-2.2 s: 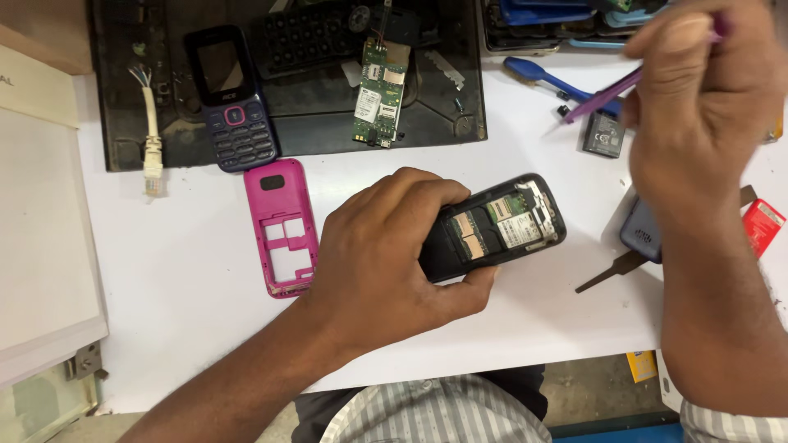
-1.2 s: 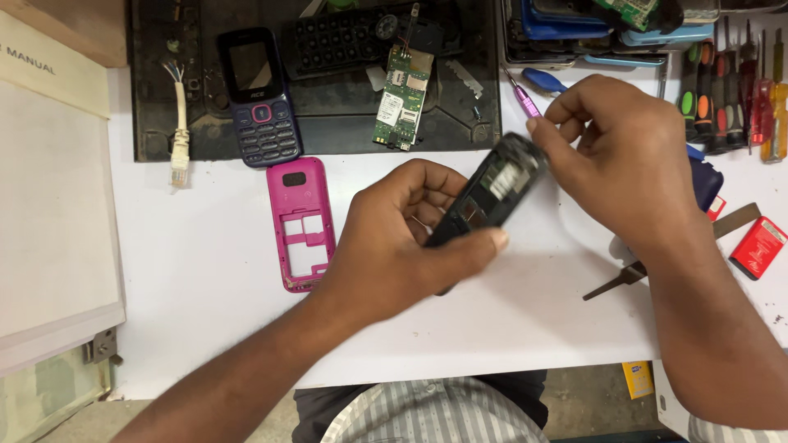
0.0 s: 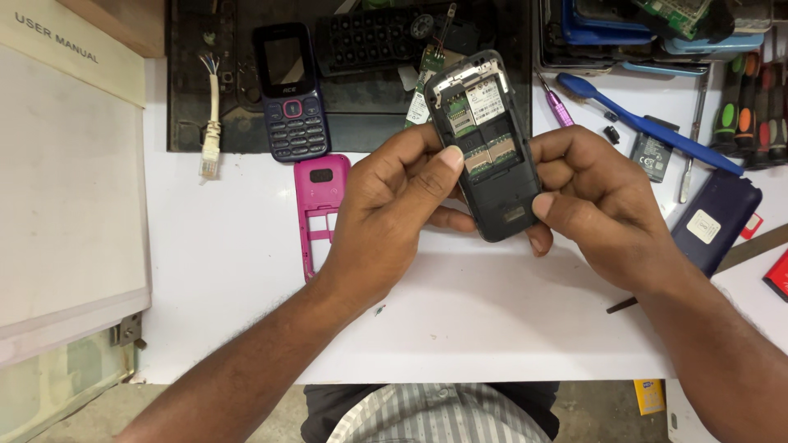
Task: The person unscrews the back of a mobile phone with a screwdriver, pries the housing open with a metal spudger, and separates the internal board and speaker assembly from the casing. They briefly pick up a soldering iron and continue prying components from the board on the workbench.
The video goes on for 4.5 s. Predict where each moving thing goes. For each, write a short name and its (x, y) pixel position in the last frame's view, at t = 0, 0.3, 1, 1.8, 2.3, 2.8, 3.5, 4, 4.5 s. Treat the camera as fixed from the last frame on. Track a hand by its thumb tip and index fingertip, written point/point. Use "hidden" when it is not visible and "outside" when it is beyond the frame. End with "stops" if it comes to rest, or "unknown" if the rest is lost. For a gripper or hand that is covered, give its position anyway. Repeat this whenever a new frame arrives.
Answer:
black phone housing: (485, 146) (496, 154) (514, 201) (516, 216) (510, 215) (525, 222) (553, 237) (560, 281) (567, 288)
dark grey keypad front cover: hidden hidden hidden hidden hidden (511, 211) (542, 234) (548, 278) (550, 286)
left hand: (448, 156)/(474, 146) (456, 165)/(483, 157) (469, 180)/(486, 131) (468, 186)/(502, 150) (489, 215)/(505, 158) (532, 251)/(499, 127) (563, 236)/(539, 154) (590, 281)/(566, 203) (584, 268)/(570, 214)
right hand: (548, 201)/(524, 168) (559, 189)/(530, 170) (530, 245)/(477, 210) (515, 267)/(491, 217) (503, 262)/(496, 216) (539, 236)/(511, 220) (588, 256)/(529, 226) (594, 229)/(571, 187) (599, 220)/(573, 204)

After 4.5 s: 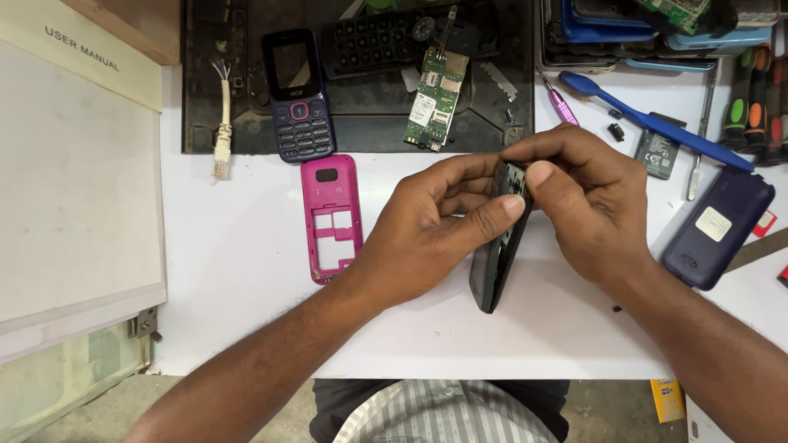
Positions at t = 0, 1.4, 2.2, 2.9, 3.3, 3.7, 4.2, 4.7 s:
black phone housing: (508, 237) (512, 218) (500, 186) (535, 205) (509, 196) (496, 180) (500, 186) (493, 206)
dark grey keypad front cover: (492, 236) (492, 227) (469, 201) (511, 171) (507, 174) (582, 141) (621, 96) (612, 106)
phone circuit board with screen: hidden hidden (487, 167) (490, 171) (492, 173) (494, 176) (496, 182) (488, 204)
left hand: (512, 208)/(512, 167) (486, 181)/(484, 142) (460, 156)/(436, 149) (451, 175)/(475, 153) (464, 177)/(476, 150) (453, 177)/(449, 107) (451, 185)/(443, 102) (440, 209)/(441, 146)
right hand: (537, 169)/(517, 159) (575, 178)/(541, 164) (521, 207)/(495, 181) (573, 152)/(507, 174) (492, 220)/(531, 144) (549, 207)/(613, 136) (618, 153)/(665, 95) (600, 154)/(656, 101)

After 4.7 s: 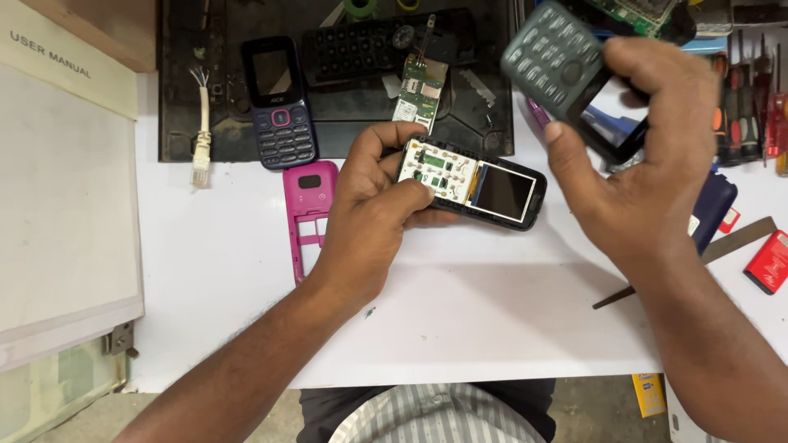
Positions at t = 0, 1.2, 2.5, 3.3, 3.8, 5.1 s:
black phone housing: (474, 185) (474, 202) (482, 226) (424, 221) (385, 229) (375, 248)
dark grey keypad front cover: (579, 84) (627, 67) (627, 67) (627, 67) (627, 67) hidden
phone circuit board with screen: (469, 182) (471, 201) (479, 226) (421, 225) (384, 232) (375, 250)
blue toothbrush: (616, 124) (616, 124) (616, 124) (616, 124) (587, 172) (513, 170)
left hand: (425, 188)/(423, 130) (433, 217)/(437, 150) (431, 187)/(452, 187) (428, 242)/(432, 191) (399, 249)/(405, 206) (389, 266)/(399, 220)
right hand: (570, 131)/(616, 75) (502, 228)/(530, 139) (491, 261)/(503, 174) (570, 176)/(569, 155) (656, 174)/(666, 169) (559, 174)/(561, 150)

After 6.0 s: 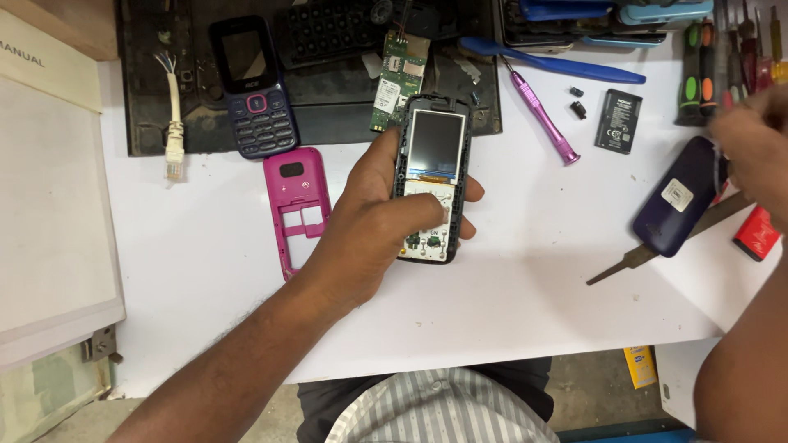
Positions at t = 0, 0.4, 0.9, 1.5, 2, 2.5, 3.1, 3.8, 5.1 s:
black phone housing: (432, 180) (440, 194) (444, 207) (440, 206) (435, 206) (435, 207) (434, 206) (451, 217) (448, 218)
phone circuit board with screen: (431, 182) (438, 196) (439, 206) (436, 207) (430, 206) (432, 207) (432, 207) (444, 222) (443, 218)
metal spudger: (718, 166) (672, 143) (606, 237) (592, 272) (588, 272) (605, 257) (610, 258) (628, 219) (640, 233)
left hand: (437, 212)/(451, 142) (439, 236)/(457, 150) (430, 242)/(462, 169) (428, 233)/(459, 159) (431, 243)/(452, 160) (458, 257)/(453, 165) (447, 252)/(452, 161) (472, 261)/(468, 169) (472, 231)/(464, 170)
right hand: (724, 110)/(728, 139) (670, 186)/(651, 194) (573, 232)/(592, 219) (542, 251)/(555, 242) (533, 255)/(548, 246) (537, 255)/(543, 248) (558, 250)/(569, 241) (591, 201)/(614, 198) (631, 231)/(636, 225)

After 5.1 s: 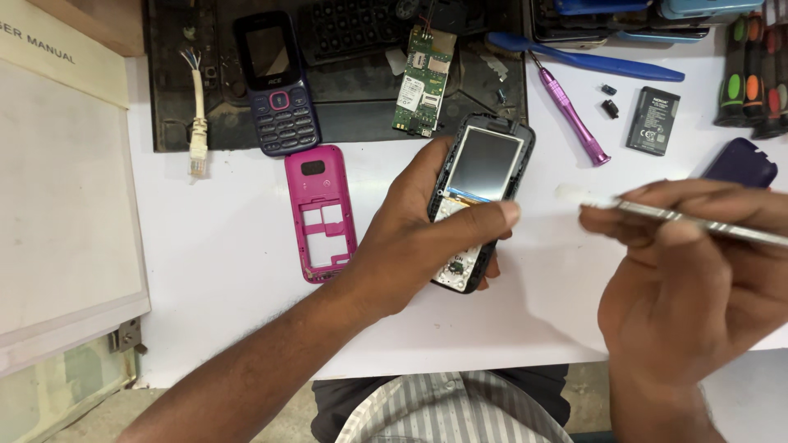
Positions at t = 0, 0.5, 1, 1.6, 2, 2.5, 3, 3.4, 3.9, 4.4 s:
black phone housing: (479, 203) (469, 199) (464, 199) (468, 199) (491, 199) (511, 194) (499, 251) (489, 235) stops
phone circuit board with screen: (474, 203) (466, 198) (459, 200) (466, 204) (497, 197) (514, 198) (494, 251) (483, 235) (480, 234) (479, 230)
metal spudger: (689, 220) (630, 292) (606, 234) (628, 234) (665, 230) (641, 138) (634, 203) (673, 252) (660, 271) (639, 242)
left hand: (507, 215)/(496, 154) (493, 192)/(493, 158) (499, 219)/(487, 160) (469, 165)/(491, 178) (449, 160)/(488, 152) (448, 172)/(479, 164) (522, 285)/(516, 237) (518, 268)/(502, 211) (515, 265)/(500, 206) (504, 252)/(498, 201)
right hand: (680, 218)/(686, 211) (564, 263)/(566, 268) (553, 246)/(550, 233) (567, 241)/(563, 234) (648, 246)/(632, 230) (592, 217)/(580, 204) (634, 193)/(591, 199) (688, 249)/(655, 246) (626, 248)/(604, 242) (625, 232)/(584, 233)

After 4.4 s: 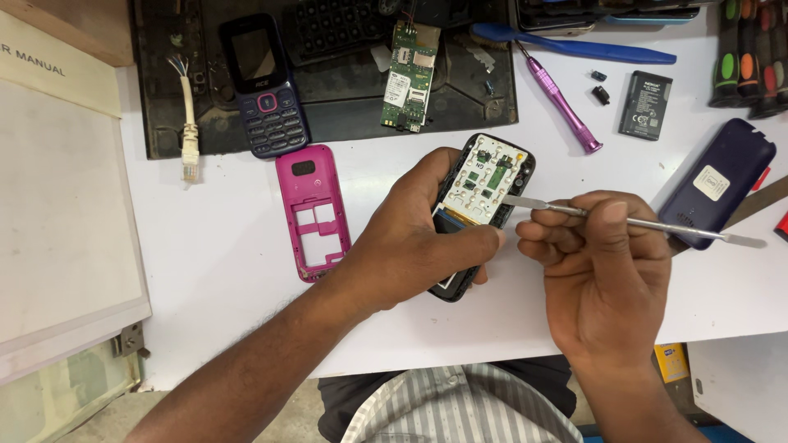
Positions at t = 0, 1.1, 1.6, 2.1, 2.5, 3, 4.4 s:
black phone housing: (478, 217) (490, 223) (493, 225) (496, 219) (512, 215) (527, 221) (589, 252)
phone circuit board with screen: (472, 217) (483, 226) (484, 228) (481, 213) (502, 219) (508, 217) (522, 197)
metal spudger: (634, 221) (680, 208) (670, 206) (713, 210) (589, 176) (614, 162) (739, 154)
left hand: (496, 237)/(490, 187) (502, 261)/(509, 197) (503, 263)/(512, 203) (502, 240)/(478, 173) (519, 254)/(520, 167) (525, 253)/(499, 193) (513, 200)/(518, 193)
right hand: (619, 211)/(579, 215) (673, 191)/(624, 201) (665, 194)/(615, 204) (698, 205)/(643, 216) (556, 241)/(543, 247) (559, 238)/(551, 235) (628, 222)/(654, 228)

